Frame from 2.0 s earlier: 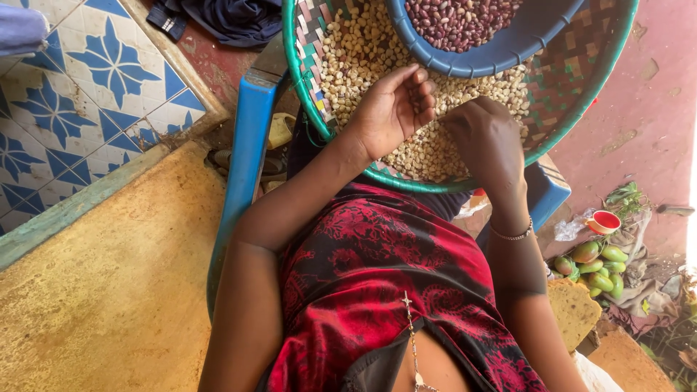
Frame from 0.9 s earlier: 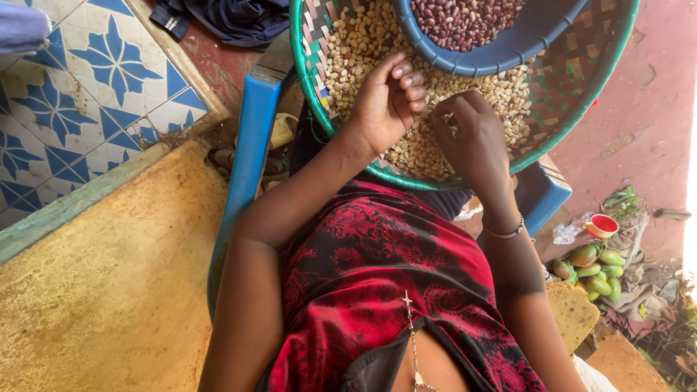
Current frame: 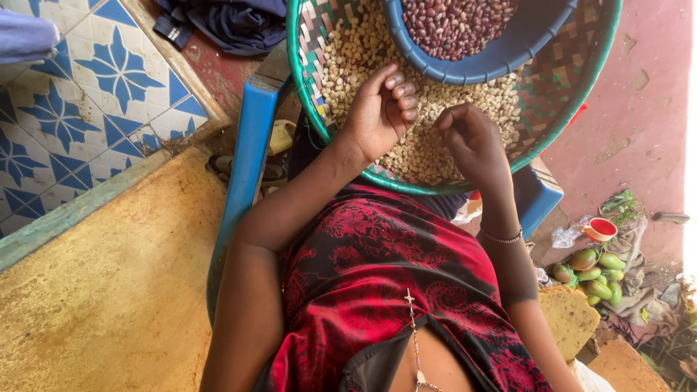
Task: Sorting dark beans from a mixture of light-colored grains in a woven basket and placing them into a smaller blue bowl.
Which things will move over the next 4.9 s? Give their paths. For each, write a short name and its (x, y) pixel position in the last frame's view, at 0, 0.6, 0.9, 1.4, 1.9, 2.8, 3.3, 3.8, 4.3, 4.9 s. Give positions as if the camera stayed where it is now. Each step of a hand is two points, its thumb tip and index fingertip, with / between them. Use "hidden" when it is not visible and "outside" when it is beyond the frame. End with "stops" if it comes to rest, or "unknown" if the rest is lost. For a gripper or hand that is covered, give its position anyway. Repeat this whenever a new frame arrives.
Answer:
handful of dark red beans: hidden hidden hidden hidden (413, 100) (398, 98) stops
left hand: (396, 66)/(388, 87) (398, 68)/(390, 89) (399, 69)/(391, 90) (399, 67)/(393, 88) (412, 69)/(422, 80) (399, 69)/(394, 86) stops
right hand: (451, 132)/(444, 128) (413, 138)/(413, 134) (411, 147)/(406, 141) (409, 138)/(420, 147) (441, 119)/(433, 118) (414, 160)/(413, 158) (423, 139)/(426, 132) (424, 147)/(428, 139) (423, 138)/(428, 111) (426, 130)/(431, 126)

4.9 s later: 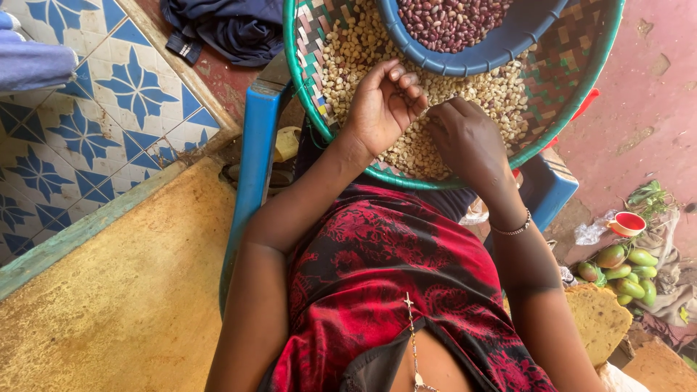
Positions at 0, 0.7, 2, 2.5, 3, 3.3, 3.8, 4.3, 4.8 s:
handful of dark red beans: (400, 91) (403, 90) (404, 91) (404, 88) (406, 89) (406, 88) (422, 106) (419, 103) (418, 98)
left hand: (396, 61)/(391, 79) (398, 62)/(398, 76) (402, 65)/(408, 73) (401, 65)/(408, 73) (403, 64)/(408, 72) (404, 66)/(409, 73) (424, 76)/(441, 83) (420, 71)/(432, 78) (417, 67)/(429, 76)
right hand: (428, 123)/(433, 119) (432, 121)/(433, 112) (492, 113)/(485, 100) (492, 109)/(492, 100) (489, 108)/(477, 95) (488, 106)/(483, 100) (511, 108)/(500, 99) (493, 113)/(490, 103) (495, 109)/(502, 106)

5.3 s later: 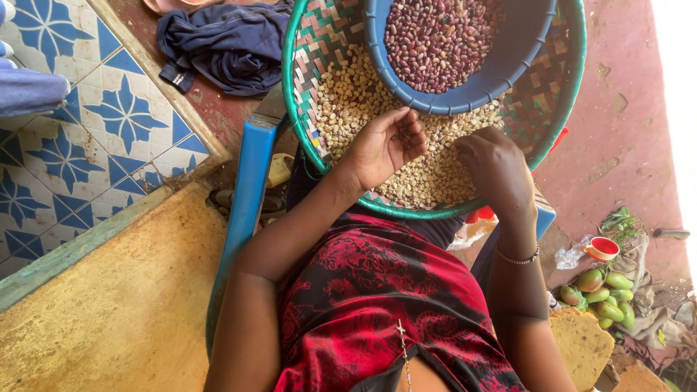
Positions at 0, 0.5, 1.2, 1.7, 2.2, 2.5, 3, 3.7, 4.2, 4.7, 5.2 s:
handful of dark red beans: (405, 134) (405, 132) (407, 135) (417, 146) (418, 149) (417, 147) (402, 132) (401, 132) (402, 132) (401, 132) (397, 138)
left hand: (404, 109)/(415, 115) (405, 108)/(415, 113) (408, 108)/(421, 115) (422, 113)/(449, 125) (423, 114)/(454, 135) (421, 114)/(449, 130) (403, 100)/(406, 115) (403, 102)/(405, 116) (403, 101)/(405, 115) (404, 101)/(406, 116) (401, 113)/(415, 118)
right hand: (459, 153)/(456, 144) (456, 153)/(456, 148) (455, 150)/(458, 140) (435, 154)/(436, 151) (464, 145)/(457, 141) (475, 151)/(464, 149) (442, 184)/(437, 183) (442, 187)/(441, 182) (445, 187)/(449, 181) (428, 188)/(432, 185) (421, 159)/(427, 151)

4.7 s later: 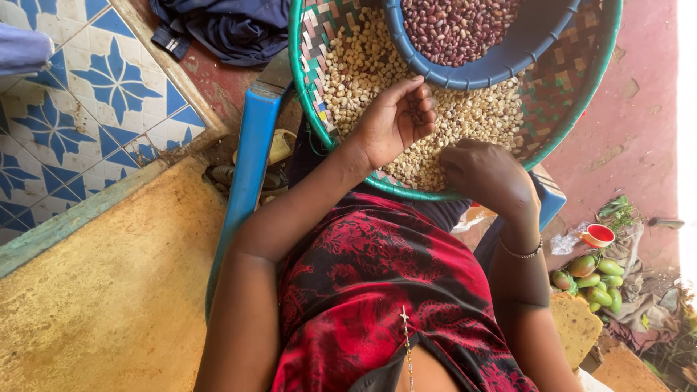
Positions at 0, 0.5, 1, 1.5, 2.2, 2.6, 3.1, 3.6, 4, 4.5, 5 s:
handful of dark red beans: (415, 110) (411, 116) (386, 83) (378, 74) stops
left hand: (420, 76)/(422, 92) (416, 90)/(431, 95) (390, 52)/(393, 70) (380, 46)/(384, 57) stops
right hand: (439, 171)/(443, 168) (437, 140)/(445, 131) (411, 179)/(419, 143) (461, 138)/(444, 120) (391, 165)/(378, 151) (449, 145)/(442, 147) (427, 173)/(424, 171) (443, 152)/(437, 151) (433, 156)/(429, 162) (422, 157)/(416, 150) (418, 156)/(420, 160)

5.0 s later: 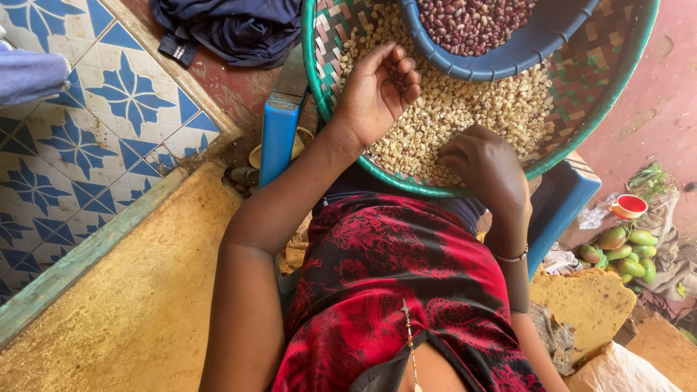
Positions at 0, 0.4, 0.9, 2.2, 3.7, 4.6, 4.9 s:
handful of dark red beans: (397, 77) (396, 77) (397, 76) (398, 77) (360, 64) stops
left hand: (392, 44)/(397, 55) (392, 45)/(397, 54) (391, 45)/(397, 54) (396, 44)/(401, 56) (350, 25)/(349, 48) stops
right hand: (440, 155)/(441, 158) (450, 150)/(447, 155) (432, 117)/(425, 107) (458, 107)/(453, 114) (474, 141)/(466, 143) (484, 152)/(480, 137) (515, 138)/(505, 143)

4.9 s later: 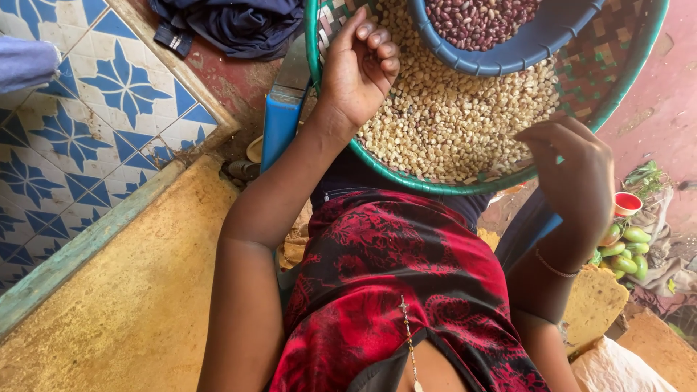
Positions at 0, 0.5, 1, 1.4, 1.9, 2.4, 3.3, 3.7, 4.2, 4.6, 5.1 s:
right hand: (530, 134)/(519, 138) (484, 167)/(493, 171) (466, 157)/(460, 149) (456, 154)/(456, 156) (458, 163)/(458, 158) (459, 156)/(460, 155) (397, 169)/(405, 165) (514, 137)/(503, 142) (555, 123)/(525, 120) (483, 121)/(482, 112) (557, 109)/(531, 93)

